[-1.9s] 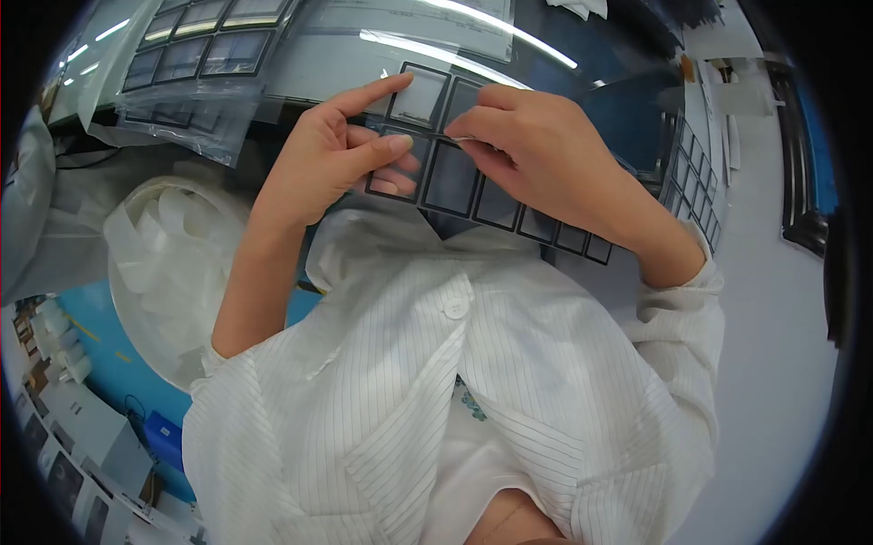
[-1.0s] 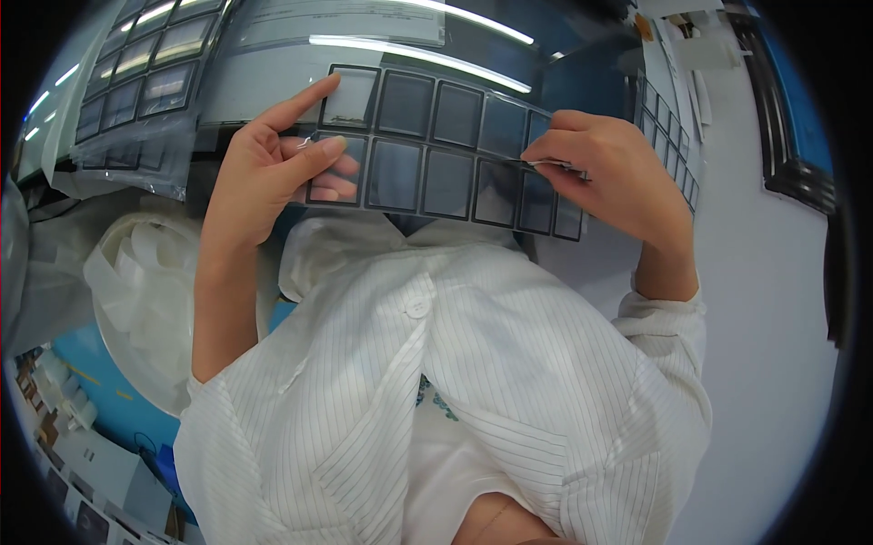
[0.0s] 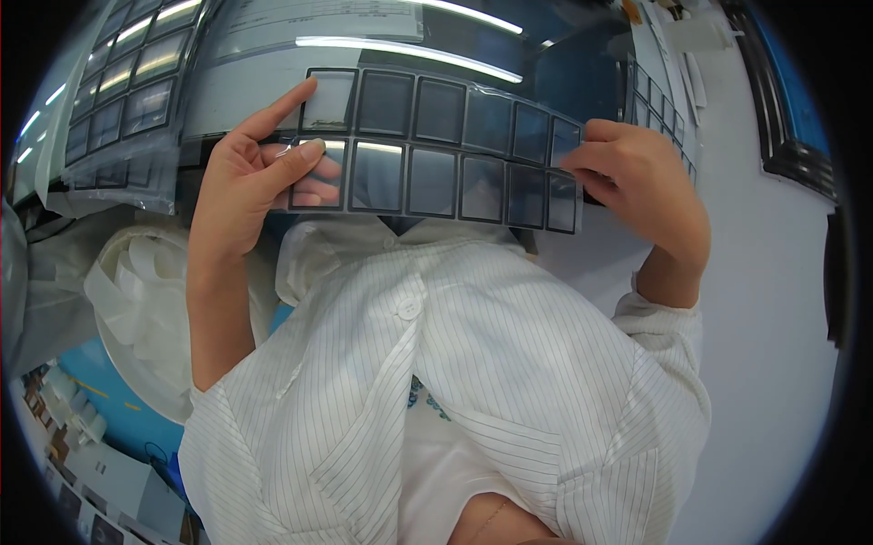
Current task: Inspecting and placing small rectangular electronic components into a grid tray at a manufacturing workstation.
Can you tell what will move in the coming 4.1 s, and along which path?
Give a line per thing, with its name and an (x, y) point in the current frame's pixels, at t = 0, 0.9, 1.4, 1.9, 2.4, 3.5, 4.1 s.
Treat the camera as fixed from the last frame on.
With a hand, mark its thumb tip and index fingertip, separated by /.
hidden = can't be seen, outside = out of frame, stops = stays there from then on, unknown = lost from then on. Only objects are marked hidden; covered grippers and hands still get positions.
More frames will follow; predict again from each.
small metal craft knife: (570, 173) (500, 224) (607, 115) (605, 134) (624, 52) outside outside
strip of six black-framed panels: (464, 116) (469, 114) (469, 114) (502, 105) outside outside outside
strip of six black-framed panels: (457, 185) (397, 265) (476, 115) (505, 109) outside outside outside
left hand: (319, 148)/(309, 89) (279, 289)/(315, 219) (344, 90)/(331, 22) (337, 72)/(384, 36) unknown
right hand: (587, 171)/(577, 164) (475, 267)/(461, 211) (591, 137)/(610, 127) (582, 136)/(586, 105) (620, 63)/(610, 32) outside outside

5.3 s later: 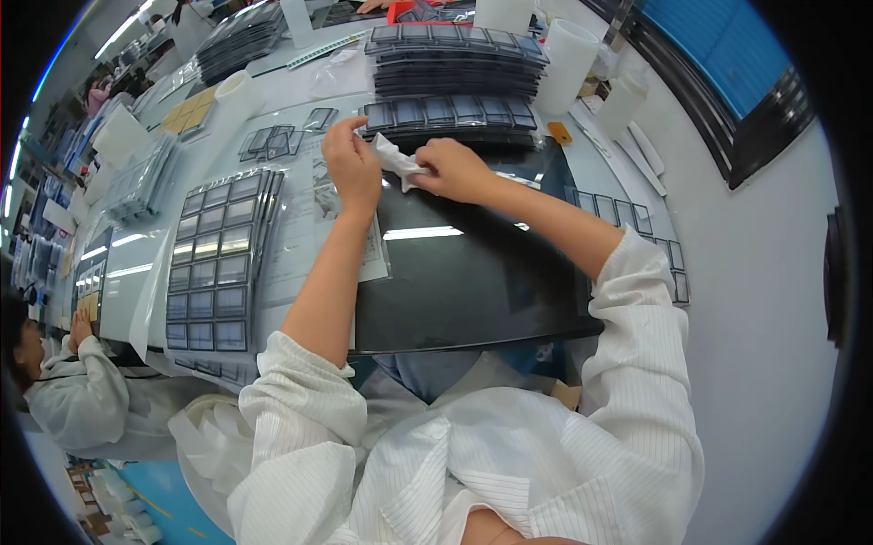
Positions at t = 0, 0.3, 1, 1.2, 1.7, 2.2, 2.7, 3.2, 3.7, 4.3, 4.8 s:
white wiping cloth: (396, 159) (489, 98) (546, 75) (536, 65) (488, 106) (480, 93) (503, 94) (479, 100) (501, 111) (482, 91) (535, 214)
left hand: (356, 138)/(364, 121) (454, 136)/(461, 108) (483, 146)/(479, 111) (480, 146)/(476, 112) (471, 144)/(466, 111) (473, 142)/(468, 111) (467, 142)/(468, 111) (467, 143)/(468, 111) (467, 140)/(470, 109) (472, 141)/(467, 112) (478, 141)/(474, 111)
right hand: (413, 182)/(422, 164) (496, 92)/(508, 90) (554, 45)/(537, 48) (519, 61)/(527, 69) (503, 107)/(494, 97) (496, 95)/(485, 86) (519, 98)/(501, 86) (495, 102)/(483, 98) (520, 104)/(501, 102) (506, 94)/(484, 84) (561, 203)/(534, 205)

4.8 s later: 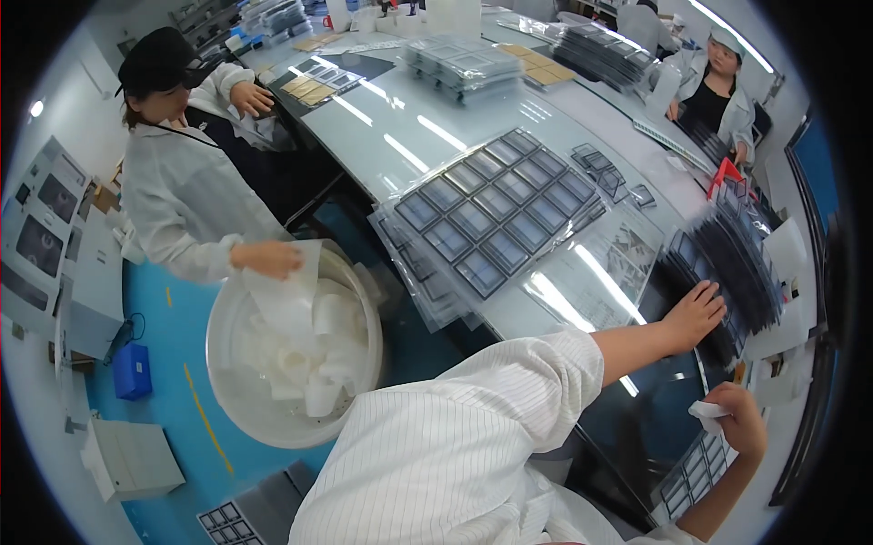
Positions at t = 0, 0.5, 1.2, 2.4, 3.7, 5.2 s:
small metal craft knife: (701, 371) (701, 371) (697, 353) (611, 250) (599, 262) (666, 384)
white wiping cloth: (708, 414) (684, 431) hidden hidden hidden hidden
clear sheet with a grid of black-framed panels: (488, 204) (488, 204) (488, 204) (497, 192) (506, 247) (552, 384)
left hand: (707, 328)/(723, 307) (699, 312)/(715, 295) (609, 428)/(632, 416) (499, 286)/(491, 271) (525, 324)/(515, 316) (483, 405)/(480, 417)
right hand: (716, 420)/(708, 408) (687, 444)/(681, 427) (698, 383)/(701, 374) (622, 254)/(615, 261) (629, 246)/(604, 261) (644, 393)/(647, 395)

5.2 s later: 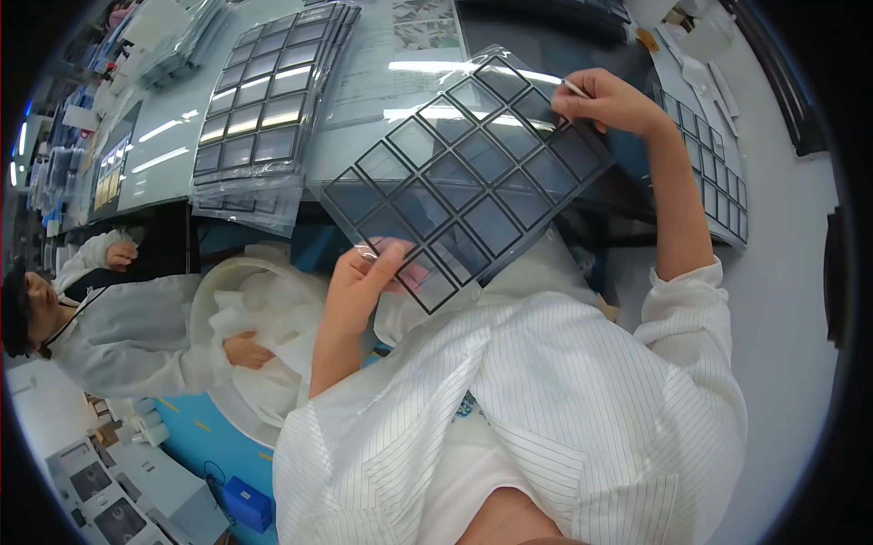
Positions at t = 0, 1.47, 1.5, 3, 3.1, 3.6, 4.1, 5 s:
small metal craft knife: (576, 90) (622, 164) (625, 167) (421, 172) (413, 177) (395, 182) (396, 186) (541, 191)
clear sheet with a grid of black-framed panels: (464, 177) (490, 206) (490, 208) (477, 220) (477, 221) (477, 222) (478, 223) (491, 219)
left hand: (404, 251)/(418, 263) (359, 204)/(363, 204) (363, 206)/(366, 204) (395, 210)/(387, 156) (396, 212)/(387, 157) (396, 215)/(387, 158) (395, 213)/(385, 159) (386, 211)/(379, 157)
right hand: (556, 112)/(564, 113) (601, 170)/(611, 188) (604, 173)/(615, 191) (440, 173)/(421, 162) (431, 178)/(412, 169) (409, 183)/(397, 178) (415, 182)/(412, 180) (551, 194)/(540, 187)

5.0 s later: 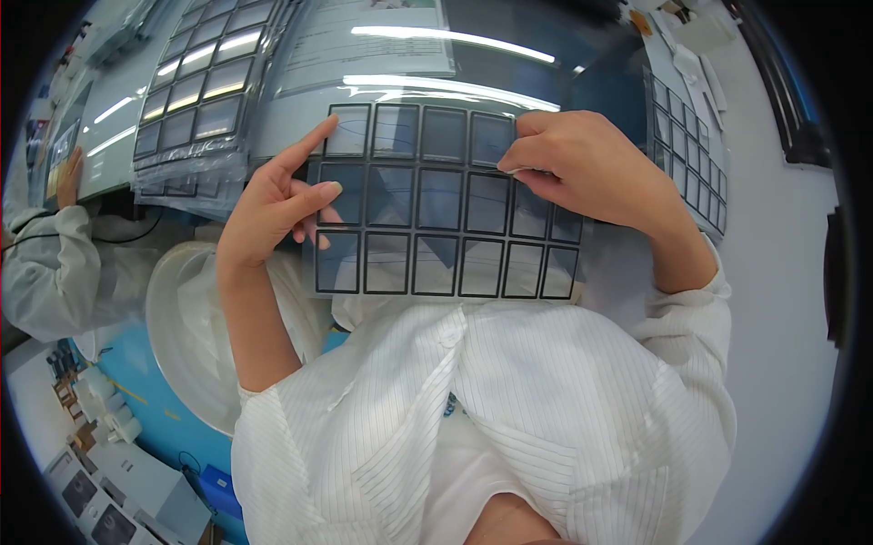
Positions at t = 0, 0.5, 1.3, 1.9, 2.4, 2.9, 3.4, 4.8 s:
small metal craft knife: (516, 170) (573, 183) (590, 174) (475, 258) (572, 54) (575, 64) (560, 133) hidden
clear sheet with a grid of black-framed panels: (457, 199) (459, 202) (414, 230) (404, 295) (476, 123) (485, 120) (478, 139) (479, 141)
left hand: (337, 191)/(331, 128) (333, 190)/(328, 129) (327, 203)/(313, 134) (313, 302)/(312, 148) (443, 227)/(444, 186) (414, 216)/(409, 192) (426, 222)/(426, 217) (439, 223)/(438, 216)
right hand: (527, 174)/(515, 166) (578, 186)/(571, 180) (612, 176)/(615, 168) (441, 276)/(444, 248) (539, 47)/(532, 34) (541, 56)/(544, 41) (564, 143)/(553, 115) (542, 235)/(522, 218)

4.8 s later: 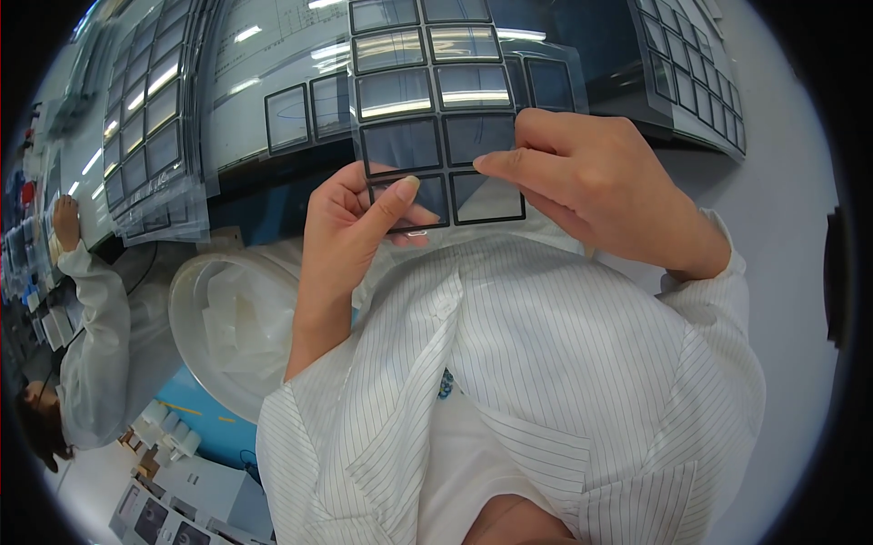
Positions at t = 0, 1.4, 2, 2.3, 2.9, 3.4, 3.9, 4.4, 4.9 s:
small metal craft knife: hidden (542, 112) (443, 100) (331, 44) (288, 50) (294, 75) (319, 152) hidden hidden
clear sheet with a grid of black-framed panels: (434, 84) (418, 65) (403, 67) (404, 75) (395, 77) (386, 87) (379, 68) (377, 66) (376, 61)
left hand: (408, 186)/(409, 177) (371, 173)/(378, 171) (305, 179)/(335, 164) (352, 178)/(343, 161) (357, 168)/(336, 146) (324, 186)/(274, 150) (339, 184)/(295, 134) stops
right hand: (528, 178)/(497, 164) (560, 115)/(549, 112) (446, 130)/(445, 101) (327, 71)/(320, 42) (301, 98)/(318, 69) (304, 70)/(306, 64) (344, 136)/(316, 144) (337, 146)/(312, 151) (340, 146)/(311, 152)

